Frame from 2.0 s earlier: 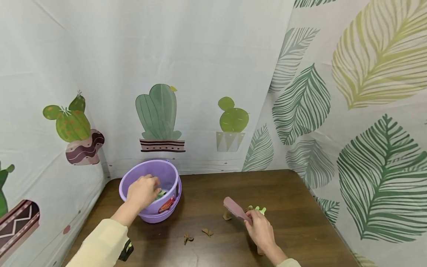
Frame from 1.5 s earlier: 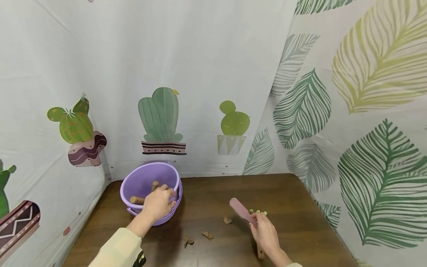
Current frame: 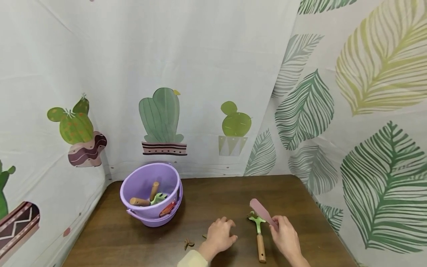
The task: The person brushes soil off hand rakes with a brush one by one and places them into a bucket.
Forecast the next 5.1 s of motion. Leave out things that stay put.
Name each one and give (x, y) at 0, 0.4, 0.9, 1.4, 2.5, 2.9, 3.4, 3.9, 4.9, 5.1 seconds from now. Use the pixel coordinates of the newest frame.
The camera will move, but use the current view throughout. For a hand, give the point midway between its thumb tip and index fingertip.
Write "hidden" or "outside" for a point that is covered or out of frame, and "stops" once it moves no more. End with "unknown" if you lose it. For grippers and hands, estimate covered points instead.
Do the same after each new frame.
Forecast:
pink brush: (265, 215) (270, 216) (272, 216) (276, 216) (278, 218) (278, 217) (273, 218) (269, 219) (252, 216) (246, 215)
green hand rake with wooden handle: (260, 237) (260, 237) (260, 237) (259, 235) (252, 233) (249, 231) (246, 230) (237, 228) (209, 220) (205, 222)
left hand: (237, 233) (251, 240) (263, 245) (261, 247) (252, 241) (247, 234) (245, 234) (235, 233) (205, 224) (200, 223)
right hand: (275, 224) (279, 226) (281, 224) (286, 225) (288, 227) (288, 227) (284, 226) (280, 226) (260, 221) (254, 220)

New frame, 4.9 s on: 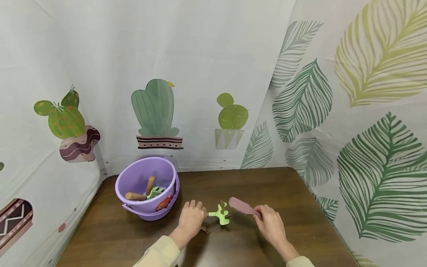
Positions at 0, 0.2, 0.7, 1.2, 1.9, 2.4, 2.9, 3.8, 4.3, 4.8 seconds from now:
pink brush: (249, 210) (242, 208) (235, 208) (230, 213) (232, 211) (241, 205) (229, 216) (232, 211) (231, 210) (228, 214)
green hand rake with wooden handle: (206, 214) (202, 216) (197, 214) (200, 215) (199, 218) (198, 219) (200, 219) (204, 220) (204, 222) (207, 223)
left hand: (202, 218) (197, 217) stops
right hand: (257, 215) (251, 213) (243, 212) (237, 214) (241, 212) (247, 208) (235, 216) (242, 210) (238, 212) (235, 215)

